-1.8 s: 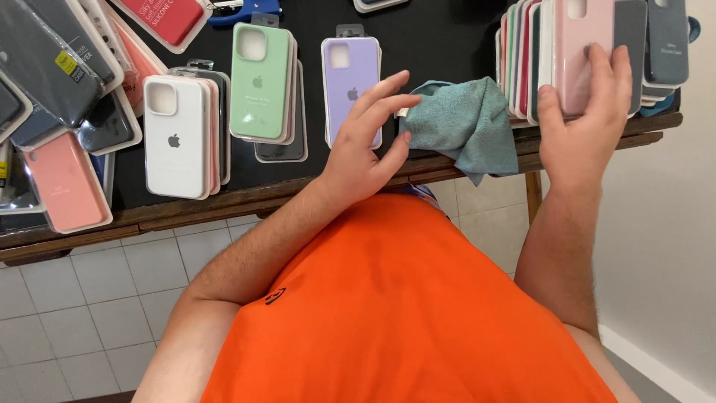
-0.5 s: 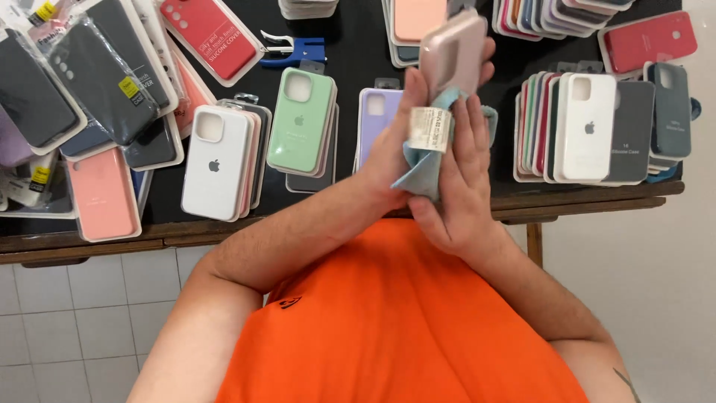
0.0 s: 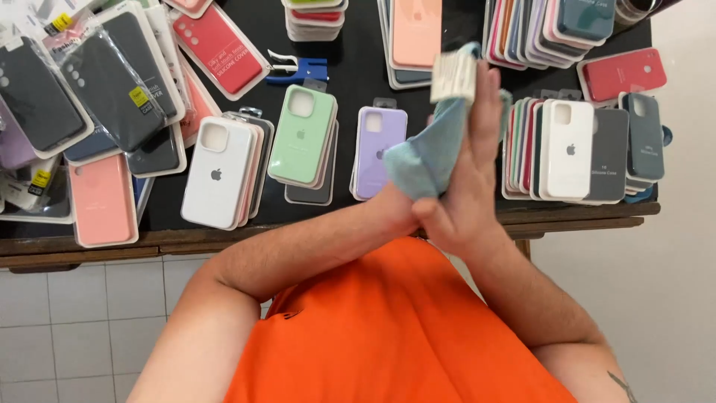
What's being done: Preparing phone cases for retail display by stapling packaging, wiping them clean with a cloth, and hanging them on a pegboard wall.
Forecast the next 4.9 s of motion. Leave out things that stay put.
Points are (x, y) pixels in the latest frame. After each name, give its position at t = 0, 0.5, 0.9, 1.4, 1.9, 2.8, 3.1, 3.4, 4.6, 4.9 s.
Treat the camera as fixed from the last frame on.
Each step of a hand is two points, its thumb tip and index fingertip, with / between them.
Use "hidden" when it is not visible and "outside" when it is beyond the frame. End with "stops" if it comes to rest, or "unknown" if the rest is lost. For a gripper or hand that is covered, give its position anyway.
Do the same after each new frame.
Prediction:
light blue cleaning cloth: (436, 140) (400, 196) (455, 184) (463, 182) (463, 182) (463, 182) (505, 179) (399, 148) (477, 185) (493, 179)
pale pink packaged phone case: (435, 104) (413, 87) (393, 145) (390, 152) (395, 128) stops
white packaged phone case: (569, 149) (569, 149) (569, 149) (569, 149) (569, 149) (388, 176) (401, 162) (401, 108) (343, 131) (388, 170)
left hand: (439, 141)/(465, 105) (348, 74)/(417, 39) (349, 129)/(380, 123) (375, 137)/(367, 95) (398, 141)/(397, 107) (376, 168)/(424, 141) (362, 120)/(434, 108) (378, 95)/(446, 79) (312, 101)/(367, 69) (380, 135)/(398, 111)
right hand: (422, 217)/(455, 107) (405, 212)/(404, 172) (448, 188)/(476, 149) (377, 208)/(400, 143) (506, 162)/(533, 145) (449, 208)/(457, 171) (498, 189)/(518, 172) (379, 232)/(399, 154) (494, 171)/(502, 141) (410, 198)/(425, 144)

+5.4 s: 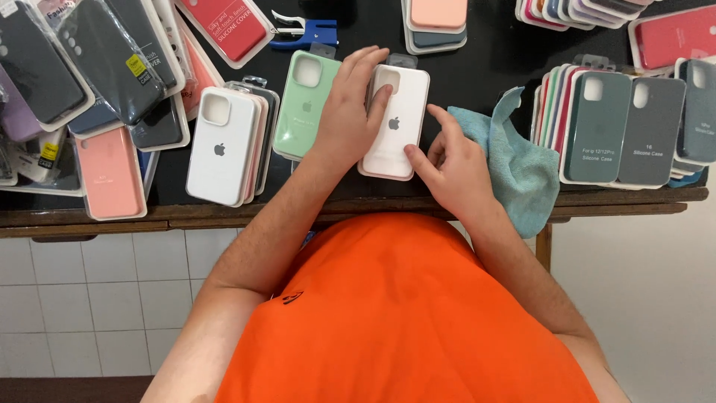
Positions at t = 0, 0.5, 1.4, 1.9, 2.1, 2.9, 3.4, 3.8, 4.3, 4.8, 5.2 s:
light blue cleaning cloth: (515, 166) (515, 166) (515, 166) (524, 171) (475, 143) (427, 146) (419, 125) (491, 159) (489, 145) stops
dark green packaged phone case: (599, 128) (600, 120) (457, 193) (421, 162) (427, 181) (438, 92) (397, 74) (372, 127) (416, 163) (419, 160) (412, 161)
left hand: (385, 86)/(385, 50) (393, 103)/(394, 82) (446, 170)/(460, 130) (404, 145)/(467, 104) (427, 110)/(477, 110) (396, 82)/(462, 34) (281, 82)/(415, 41) (365, 140)/(422, 29) (420, 156)/(423, 96) (402, 135)/(393, 89) (390, 119)/(386, 84)
right hand: (413, 150)/(431, 107) (559, 142)/(623, 108) (459, 195)/(481, 154) (548, 181)/(569, 165) (443, 195)/(496, 130) (378, 233)/(395, 151) (371, 215)/(380, 147) (511, 153)/(521, 107) (451, 173)/(452, 153) (460, 169)/(456, 162) (464, 180)/(441, 169)

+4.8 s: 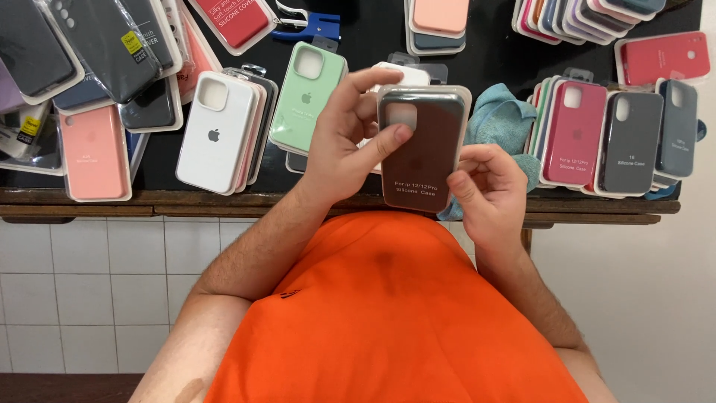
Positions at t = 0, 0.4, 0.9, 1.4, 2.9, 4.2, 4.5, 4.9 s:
light blue cleaning cloth: (500, 130) (500, 130) (500, 130) (500, 130) (500, 130) (530, 170) (497, 85) (495, 95)
dark green packaged phone case: (422, 149) (411, 144) (392, 140) (387, 114) (379, 108) stops
raspberry red packaged phone case: (574, 133) (574, 133) (574, 133) (574, 133) (553, 137) (405, 114) (454, 43) (462, 51)
left hand: (404, 127)/(398, 81) (394, 110)/(391, 76) (387, 95)/(376, 67) (377, 70)/(365, 50) (385, 98)/(384, 84) (376, 114)/(446, 72) (420, 45)/(491, 40) (428, 83)/(489, 103)
right hand: (456, 165)/(452, 159) (461, 175)/(438, 165) (462, 162)/(440, 153) (453, 172)/(448, 139) (526, 165)/(557, 141) (546, 185)/(561, 161) (412, 206)/(455, 124) (399, 227)/(444, 148)

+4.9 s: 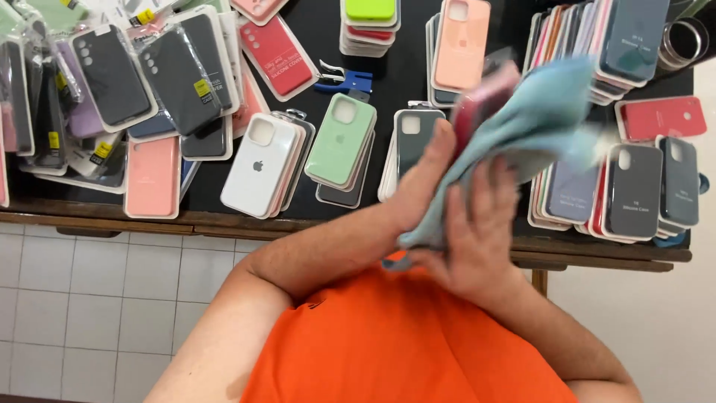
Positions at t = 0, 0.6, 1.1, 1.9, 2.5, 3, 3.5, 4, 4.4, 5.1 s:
light blue cleaning cloth: (509, 140) (518, 153) (485, 128) (488, 147) (512, 194) (505, 192) stops
raspberry red packaged phone case: (479, 106) (492, 188) (452, 124) (465, 123) (427, 177) (442, 143) (421, 157) (424, 159) stops
lavender-gray packaged phone case: (573, 188) (573, 188) (573, 188) (573, 188) (573, 188) (573, 188) (573, 188) (573, 188) (573, 188) (593, 173)
left hand: (450, 130)/(502, 149) (472, 179)/(520, 140) (443, 120)/(468, 123) (457, 152)/(487, 151) (414, 150)/(429, 133) (421, 115)/(416, 76) (409, 146)/(397, 111) (412, 143)/(401, 109) (406, 146)/(394, 102) (444, 185)/(447, 145)
right hand: (421, 253)/(465, 183) (485, 231)/(534, 142) (421, 236)/(458, 160) (418, 242)/(451, 175) (539, 198)/(535, 173) (420, 207)/(469, 142) (452, 169)/(461, 139) (439, 172)/(450, 140) (521, 188)/(549, 159) (552, 205)/(577, 189)

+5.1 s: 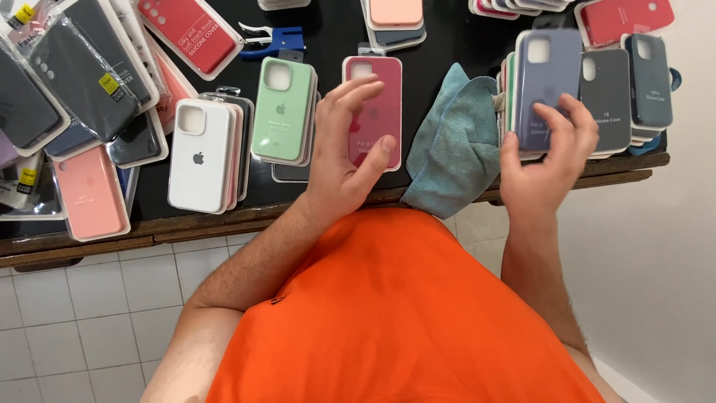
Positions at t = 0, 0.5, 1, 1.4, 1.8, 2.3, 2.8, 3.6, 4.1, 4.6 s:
light blue cleaning cloth: (454, 143) (454, 143) (504, 123) (433, 107) (407, 118) (365, 128) (342, 141) (350, 148) (432, 163) (458, 148)
lavender-gray packaged phone case: (548, 90) (371, 138) (397, 125) (391, 110) (386, 99) hidden hidden hidden (325, 132) (370, 159)
left hand: (387, 136)/(382, 90) (373, 141)/(418, 96) (364, 91)/(435, 72) (426, 161)/(427, 118) (359, 113)/(410, 82) (354, 138)/(378, 117) (350, 123)/(384, 101) (349, 127)/(413, 117) (260, 89)/(339, 47) (333, 102)/(382, 111)
right hand: (513, 134)/(536, 111) (459, 153)/(490, 109) (501, 164)/(538, 118) (420, 180)/(450, 74) (382, 198)/(405, 98) (360, 201)/(379, 114) (341, 207)/(340, 133) (357, 195)/(350, 130) (475, 152)/(463, 126) (421, 192)/(433, 121)

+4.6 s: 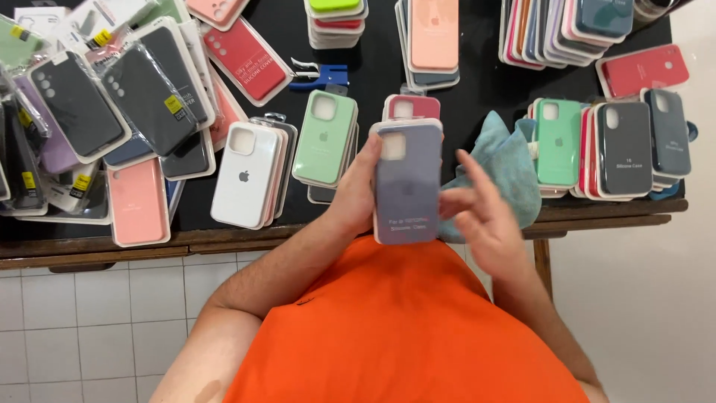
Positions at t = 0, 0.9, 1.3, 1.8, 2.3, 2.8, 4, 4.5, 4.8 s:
light blue cleaning cloth: (501, 174) (501, 174) (501, 174) (494, 176) (565, 192) (565, 192) (516, 138) (526, 131) (513, 139)
lavender-gray packaged phone case: (407, 182) (418, 139) stops
bright green packaged phone case: (557, 142) (557, 142) (557, 142) (548, 143) (589, 162) (497, 219) (474, 200) (496, 167) (474, 207)
left hand: (381, 128)/(423, 139) (401, 156)/(389, 103) (433, 209)/(438, 157) (480, 245)/(500, 223) (523, 239)/(510, 192) (489, 209)/(508, 188) (460, 130)/(496, 130) (479, 112)/(527, 125) (455, 145)/(484, 154)
right hand: (454, 216)/(468, 152) (477, 165)/(483, 131) (526, 175)/(542, 147) (523, 173)/(536, 154) (536, 205)/(570, 177) (487, 211)/(512, 167) (489, 199)/(493, 144) (494, 200)/(503, 140) (489, 202)/(495, 137)

